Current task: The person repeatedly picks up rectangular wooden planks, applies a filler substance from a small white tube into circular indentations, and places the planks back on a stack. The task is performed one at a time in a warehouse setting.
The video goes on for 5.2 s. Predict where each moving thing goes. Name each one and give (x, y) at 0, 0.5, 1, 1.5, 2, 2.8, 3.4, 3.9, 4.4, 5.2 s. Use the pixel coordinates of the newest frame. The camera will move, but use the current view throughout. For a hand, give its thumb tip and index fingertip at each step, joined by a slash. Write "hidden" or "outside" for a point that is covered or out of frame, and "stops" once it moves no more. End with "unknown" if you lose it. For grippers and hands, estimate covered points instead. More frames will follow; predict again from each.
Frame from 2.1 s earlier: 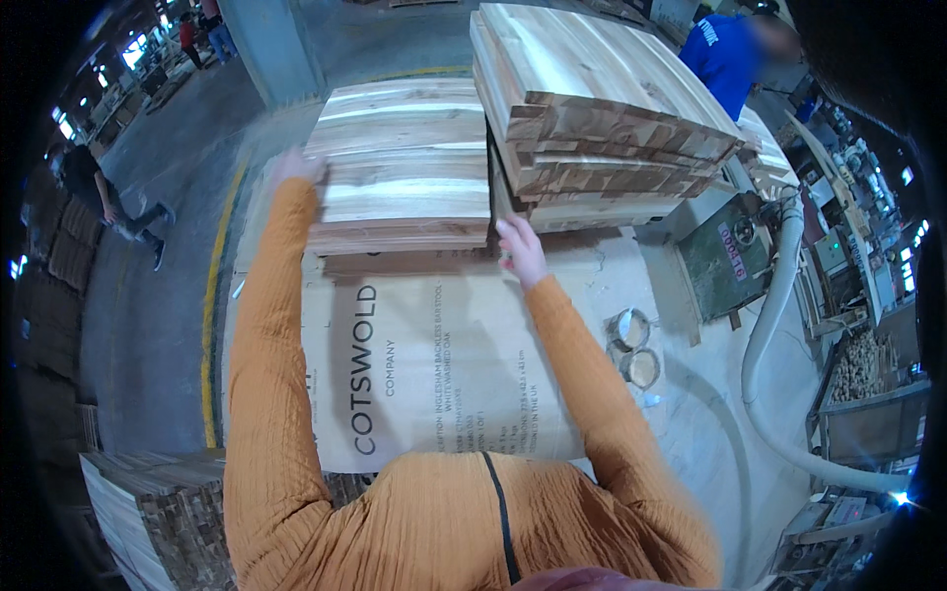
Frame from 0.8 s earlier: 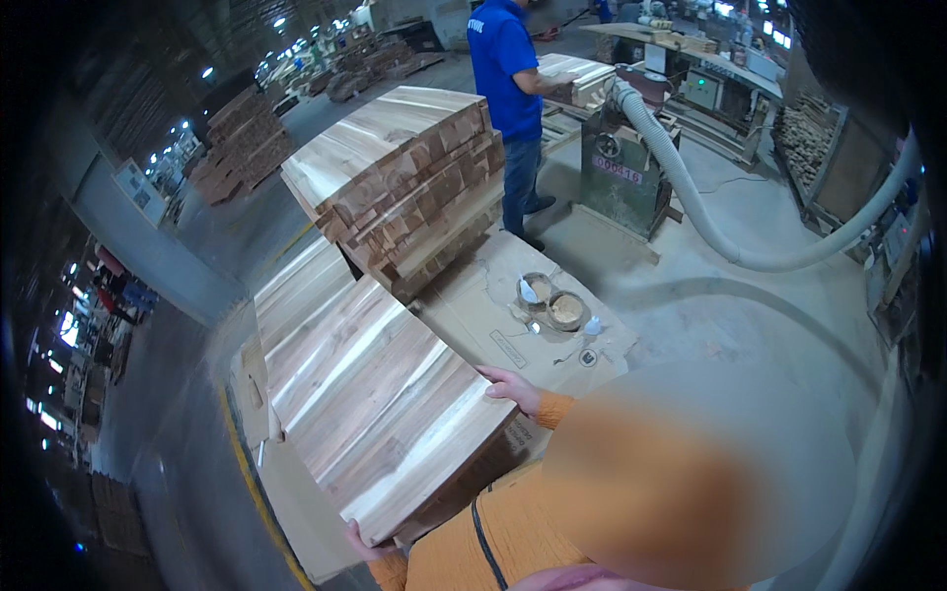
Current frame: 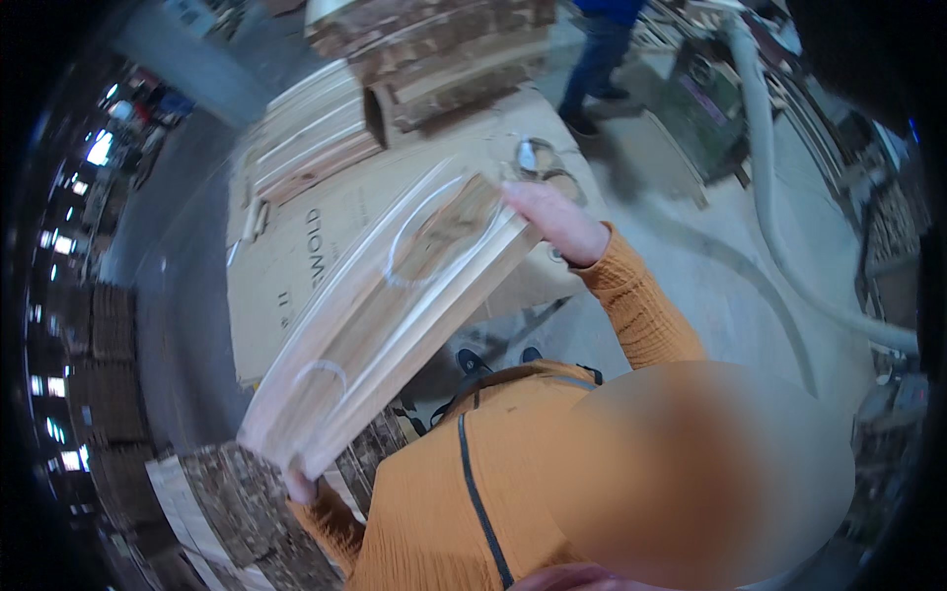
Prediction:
bundle of wooden planks: (388, 313) (336, 276) (326, 251) (307, 257) (298, 249) (288, 256) (289, 247) (289, 244) (300, 236) (314, 223)
left hand: (289, 469)/(276, 435) (295, 433)/(212, 410) (264, 395)/(196, 375) (268, 379)/(196, 366) (252, 365)/(191, 353) (253, 367)/(192, 353) (244, 367)/(190, 349) (242, 365)/(186, 348) (237, 364)/(185, 347) (225, 372)/(182, 346)
right hand: (507, 196)/(485, 203) (457, 105)/(450, 153) (568, 189)/(561, 183) (576, 194)/(572, 193) (452, 68)/(450, 65) (358, 114)/(339, 105) (356, 122)/(326, 99) (351, 123)/(330, 92) (372, 96)/(352, 61) (573, 203)/(574, 188)

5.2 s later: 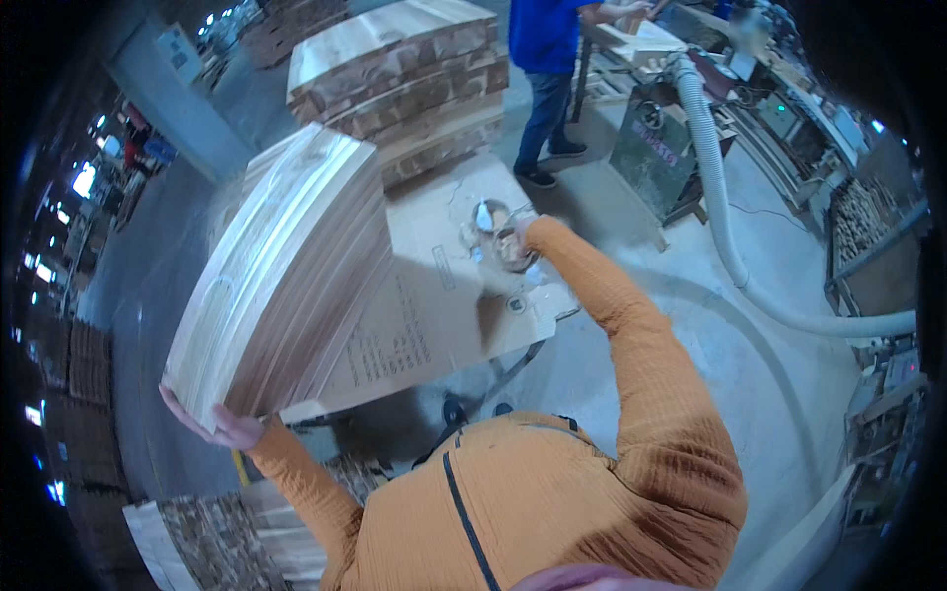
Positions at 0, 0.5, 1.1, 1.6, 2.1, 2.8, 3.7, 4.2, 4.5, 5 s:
bundle of wooden planks: (289, 273) (278, 273) (266, 290) (262, 297) (260, 298) (262, 291) (262, 293) (262, 290) (268, 287) (280, 283)
left hand: (206, 404)/(165, 379) (212, 402)/(166, 384) (223, 391)/(170, 378) (227, 391)/(172, 378) (224, 393)/(170, 379) (216, 392)/(166, 379) (220, 398)/(169, 381) (222, 398)/(170, 383) (223, 399)/(170, 383) (211, 404)/(167, 380)
right hand: (526, 254)/(527, 240) (515, 238)/(515, 230) (305, 142)/(309, 134) (326, 163)/(306, 143) (328, 162)/(315, 131) (321, 183)/(297, 148) (321, 190)/(304, 143) (346, 167)/(326, 127) (389, 125)/(376, 108) (525, 243)/(522, 237)

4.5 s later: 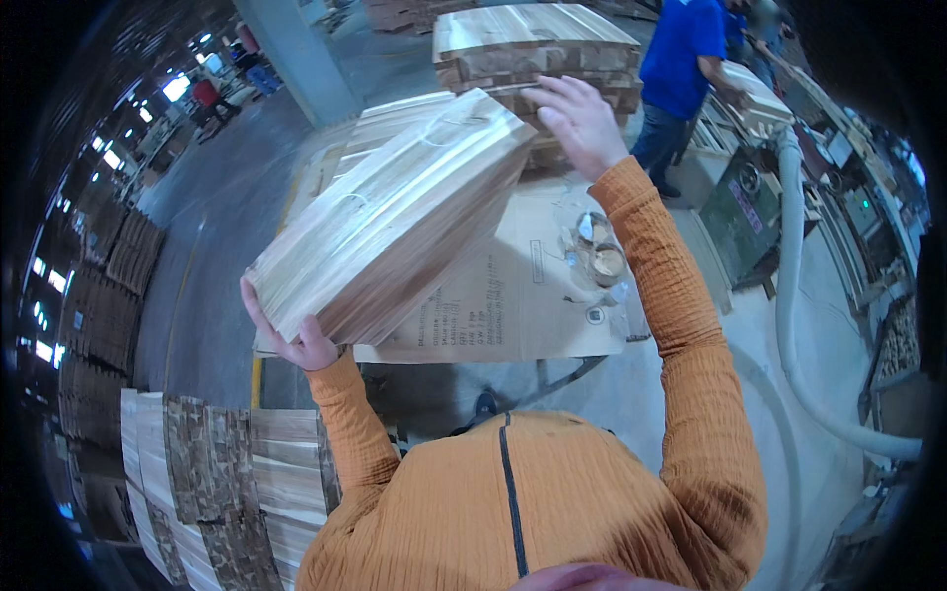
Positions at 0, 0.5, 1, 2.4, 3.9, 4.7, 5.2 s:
right hand: (544, 115)/(531, 96) (616, 267)/(614, 260) (609, 274)/(608, 271) (504, 142)/(487, 112) (496, 145)/(484, 112) (465, 155)/(458, 112) (465, 172)/(451, 127)

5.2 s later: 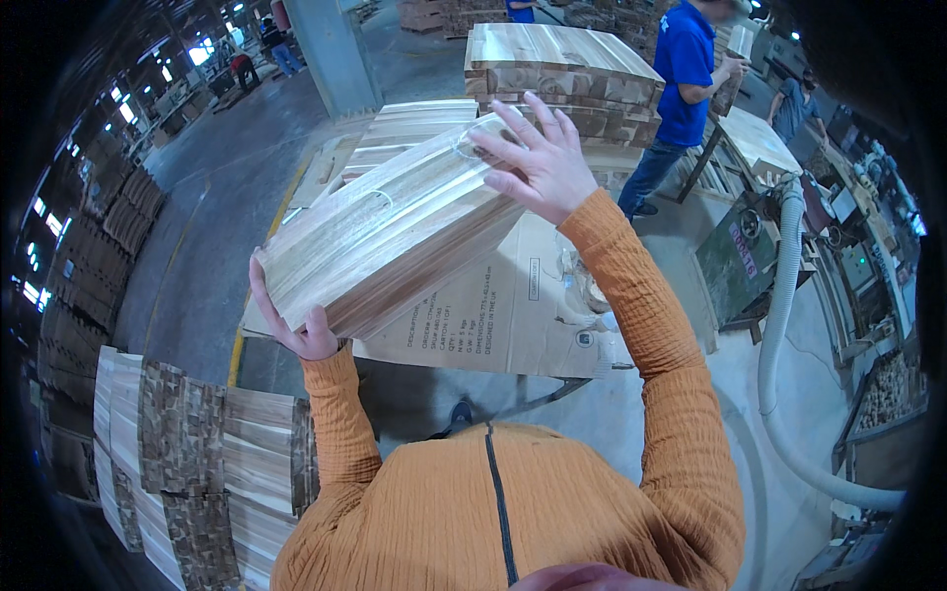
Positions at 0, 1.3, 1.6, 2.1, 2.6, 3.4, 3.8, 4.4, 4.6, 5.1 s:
small white glue bottle: hidden hidden hidden hidden hidden (610, 319) (612, 318) (615, 149) (586, 133) (573, 126)
left hand: (314, 303)/(253, 260) (315, 305)/(255, 260) (315, 308)/(257, 263) (312, 307)/(252, 262) (309, 305)/(253, 260) (296, 296)/(248, 251) (294, 291)/(244, 251) (312, 305)/(254, 258) (314, 309)/(257, 263) (321, 326)/(258, 272)
right hand: (485, 182)/(477, 136) (483, 174)/(482, 129) (582, 146)/(574, 107) (513, 175)/(510, 139) (501, 171)/(502, 131) (654, 319)/(655, 323) (605, 324)/(614, 320) (624, 147)/(618, 143) (591, 128)/(587, 132) (576, 118)/(578, 120)

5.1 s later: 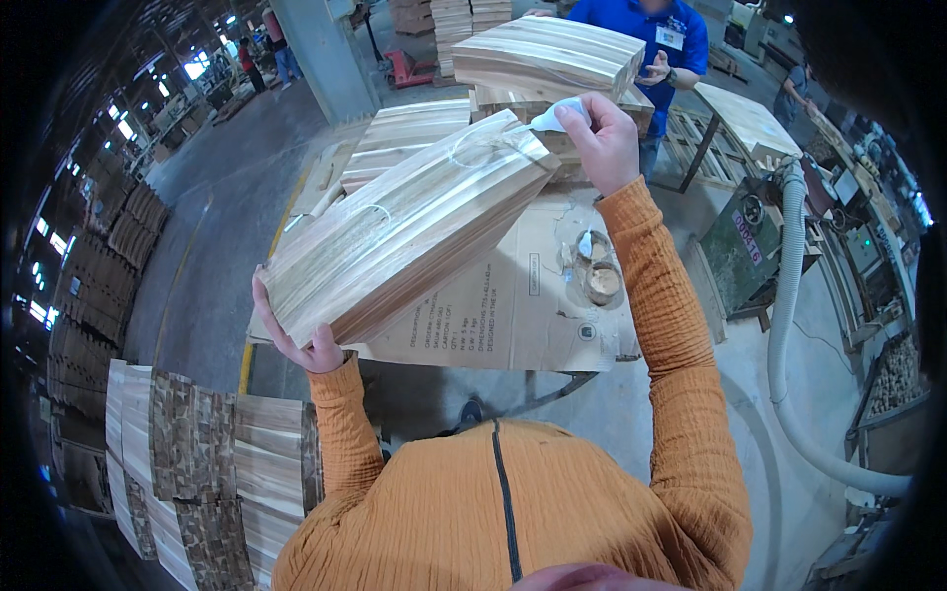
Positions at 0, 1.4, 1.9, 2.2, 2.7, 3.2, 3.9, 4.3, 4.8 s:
right hand: (560, 110)/(562, 112) (563, 111)/(569, 113) (555, 110)/(564, 114) (552, 109)/(563, 114) (547, 107)/(553, 106) (545, 106)/(550, 111) (555, 110)/(562, 111) (560, 103)/(565, 109) (533, 106)/(542, 111)

